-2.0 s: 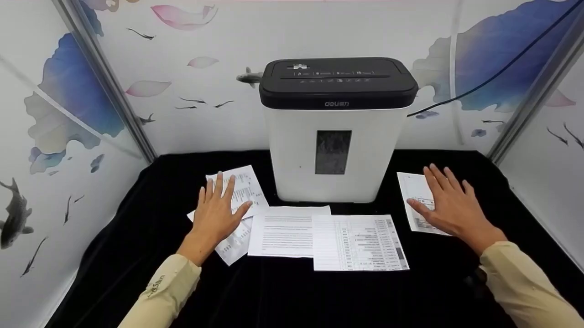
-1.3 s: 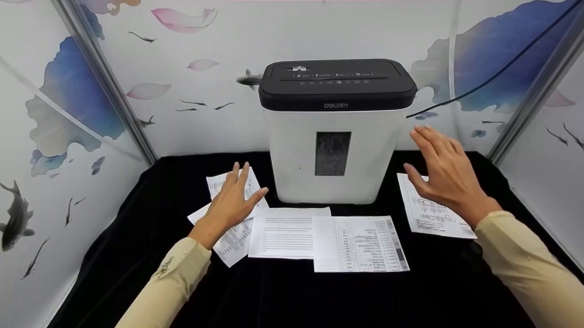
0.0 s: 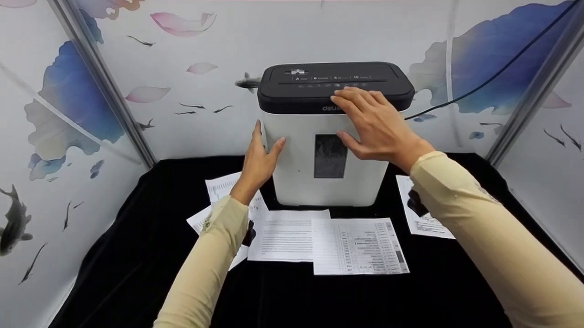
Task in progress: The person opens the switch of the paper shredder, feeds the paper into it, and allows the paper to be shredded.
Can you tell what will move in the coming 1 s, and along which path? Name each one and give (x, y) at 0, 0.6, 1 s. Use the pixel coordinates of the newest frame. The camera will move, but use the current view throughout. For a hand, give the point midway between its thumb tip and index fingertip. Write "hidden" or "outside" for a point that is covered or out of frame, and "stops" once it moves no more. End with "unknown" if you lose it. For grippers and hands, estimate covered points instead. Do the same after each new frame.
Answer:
right hand: (339, 117) (306, 98) (283, 88)

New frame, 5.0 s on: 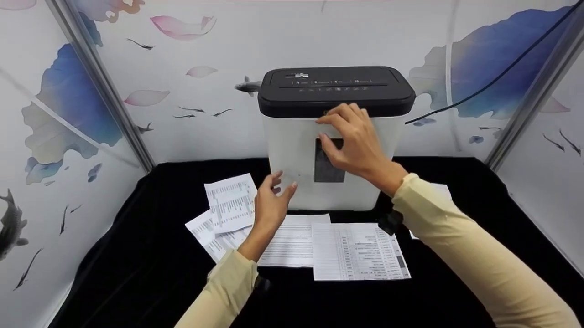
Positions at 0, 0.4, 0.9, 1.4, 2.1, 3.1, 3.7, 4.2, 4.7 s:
paper sheet with printed table: (360, 251) (360, 251) (360, 251) (360, 251) (360, 251) (360, 251) (352, 243) (350, 229) (349, 207)
left hand: (292, 178) (298, 204) (313, 224) (317, 241) (319, 244) (322, 249) (314, 251) (311, 239) (306, 219)
right hand: (323, 129) (338, 153) (360, 190) (374, 216) (399, 244) (395, 253) (389, 260) (390, 246) (395, 221)

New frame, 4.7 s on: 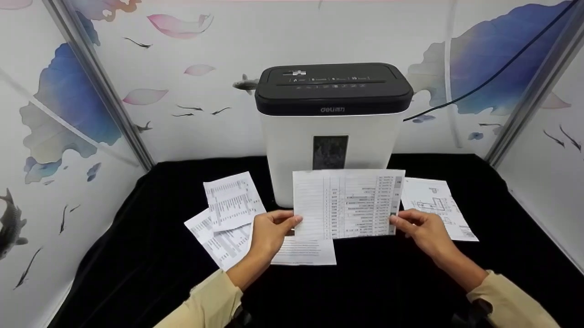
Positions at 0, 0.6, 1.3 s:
paper sheet with printed table: (347, 204) (340, 183) (328, 144)
left hand: (304, 217) (295, 198) (281, 157)
right hand: (394, 218) (390, 199) (381, 164)

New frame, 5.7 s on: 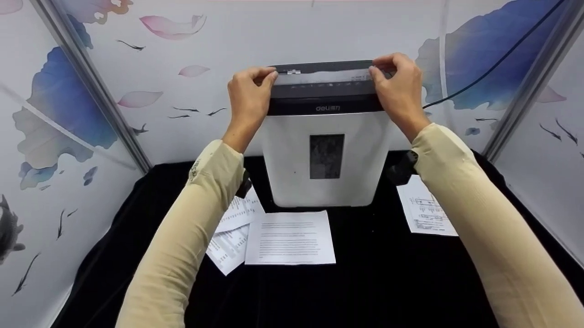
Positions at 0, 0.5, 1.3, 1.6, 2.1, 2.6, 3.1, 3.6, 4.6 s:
left hand: (280, 74) (277, 92) (278, 139) (274, 155) (266, 190) (256, 220) (248, 238) (249, 245) (252, 248)
right hand: (375, 68) (372, 78) (351, 128) (340, 150) (337, 179) (334, 206) (331, 227) (334, 233) (333, 236)

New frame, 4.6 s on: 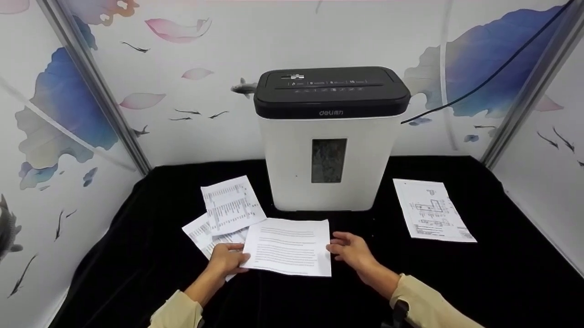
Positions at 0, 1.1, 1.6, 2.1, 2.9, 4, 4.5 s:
paper sheet with text paragraphs: (287, 246) (295, 240) (301, 227) (307, 211) (322, 185) (331, 122) (335, 87)
left hand: (252, 252) (258, 253) (260, 242) (265, 228) (276, 204) (281, 145) (282, 114)
right hand: (334, 241) (339, 254) (346, 242) (355, 224) (369, 201) (382, 141) (388, 105)

